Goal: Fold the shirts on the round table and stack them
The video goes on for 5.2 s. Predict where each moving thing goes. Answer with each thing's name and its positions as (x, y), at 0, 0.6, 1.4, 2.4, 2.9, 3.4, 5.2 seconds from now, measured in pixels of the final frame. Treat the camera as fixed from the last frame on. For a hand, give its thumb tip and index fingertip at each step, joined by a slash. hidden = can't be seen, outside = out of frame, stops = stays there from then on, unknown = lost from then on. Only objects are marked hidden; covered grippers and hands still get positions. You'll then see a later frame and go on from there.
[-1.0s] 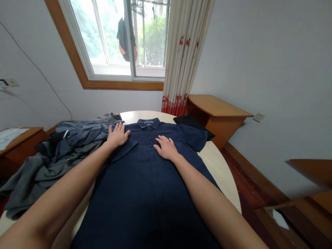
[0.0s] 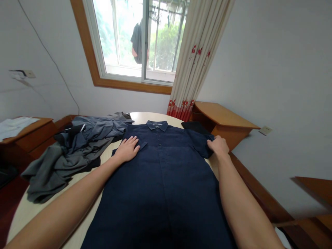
navy button-up shirt: (162, 176) (160, 178) (158, 172) (157, 176) (157, 184) (160, 192) (171, 173)
right hand: (208, 140)/(214, 139) (191, 123)/(190, 126) (173, 144)/(175, 138) (160, 160)/(160, 150) (173, 178)/(174, 165) unknown

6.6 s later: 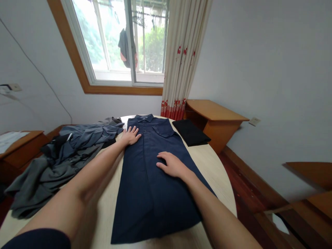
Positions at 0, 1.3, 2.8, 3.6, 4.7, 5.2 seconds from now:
navy button-up shirt: (155, 166) (156, 170) (149, 161) (145, 160) stops
left hand: (142, 135)/(139, 129) (141, 218)/(153, 196) (164, 207)/(169, 199) (167, 227)/(155, 213) (164, 214)/(174, 208) (164, 218)/(174, 203)
right hand: (157, 164)/(156, 157) (186, 170)/(189, 167) (164, 124)/(165, 124) (146, 132)/(147, 128) (148, 132)/(150, 127) (156, 125)/(155, 125)

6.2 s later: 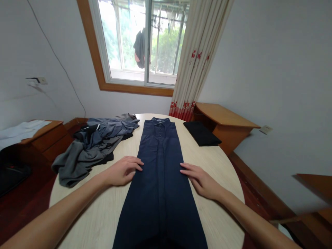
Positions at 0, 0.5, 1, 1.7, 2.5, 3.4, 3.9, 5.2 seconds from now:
navy button-up shirt: (160, 166) (160, 167) (160, 141) (161, 153) (160, 155) (161, 154) (161, 155) (164, 173)
left hand: (133, 173)/(142, 172) (134, 203)/(149, 211) (145, 122)/(144, 129) (146, 166)/(142, 153) (144, 129)/(143, 122) (149, 160)/(149, 149) (155, 183)/(161, 168) (158, 153)/(159, 145)
right hand: (190, 176)/(178, 171) (191, 212)/(184, 214) (182, 127)/(182, 132) (182, 165)/(185, 161) (176, 136)/(175, 131) (168, 150)/(169, 143) (169, 167)/(168, 154) (165, 150)/(165, 141)

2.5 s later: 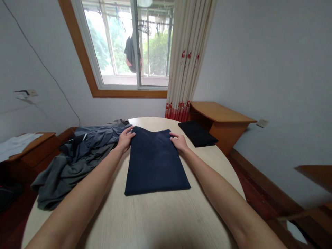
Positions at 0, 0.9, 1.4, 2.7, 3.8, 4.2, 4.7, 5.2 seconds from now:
navy button-up shirt: (155, 160) (154, 160) (154, 162) (158, 181) (155, 171) (157, 176) (157, 179) (155, 155)
left hand: (136, 135)/(134, 127) (141, 168)/(142, 156) (148, 195)/(154, 176) (150, 159)/(152, 151) (157, 194)/(158, 174) (129, 203)/(137, 183) (123, 211)/(132, 212) (138, 145)/(136, 143)
right hand: (170, 139)/(169, 134) (162, 155)/(164, 147) (163, 174)/(162, 160) (158, 156)/(158, 145) (156, 183)/(155, 167) (187, 187)/(180, 173) (195, 198)/(187, 203) (173, 141)/(173, 143)

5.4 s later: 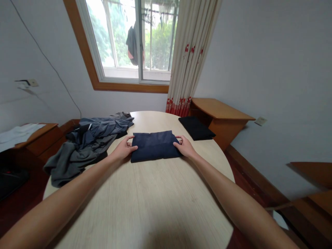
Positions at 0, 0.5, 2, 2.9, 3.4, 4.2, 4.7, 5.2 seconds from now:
navy button-up shirt: (155, 147) (155, 151) (155, 150) (155, 151) (144, 166) (144, 159) (183, 132) (197, 123)
left hand: (140, 148)/(136, 138) (139, 141)/(133, 145) (144, 144)/(143, 142) (157, 162)/(155, 150) (137, 145)/(133, 151) (143, 143)/(139, 141) (155, 156)/(157, 152) (156, 159)/(158, 157)
right hand: (174, 144)/(175, 139) (172, 139)/(173, 144) (167, 144)/(164, 138) (162, 150)/(162, 143) (161, 153)/(170, 163) (165, 143)/(164, 144) unknown

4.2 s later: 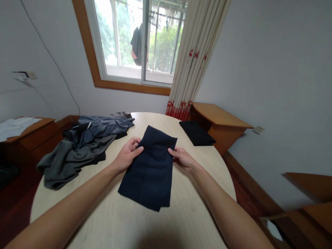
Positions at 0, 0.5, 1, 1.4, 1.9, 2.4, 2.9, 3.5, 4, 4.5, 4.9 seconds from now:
navy button-up shirt: (151, 167) (187, 139) (200, 129) (203, 131) (197, 130) stops
blue-gray polo shirt with black collar: (100, 129) (100, 129) (100, 129) (100, 129) (100, 129) (100, 129) (100, 128) (100, 129) (124, 139) (152, 155) (150, 178)
left hand: (145, 146)/(140, 144) (156, 161)/(158, 156) (157, 163)/(159, 161) (157, 166)/(159, 165) (157, 166)/(159, 166) (156, 166)/(159, 167) (103, 135)/(99, 127) (100, 133)/(99, 132) (139, 149)/(142, 150) (141, 173)/(149, 160) (120, 134)/(119, 128)

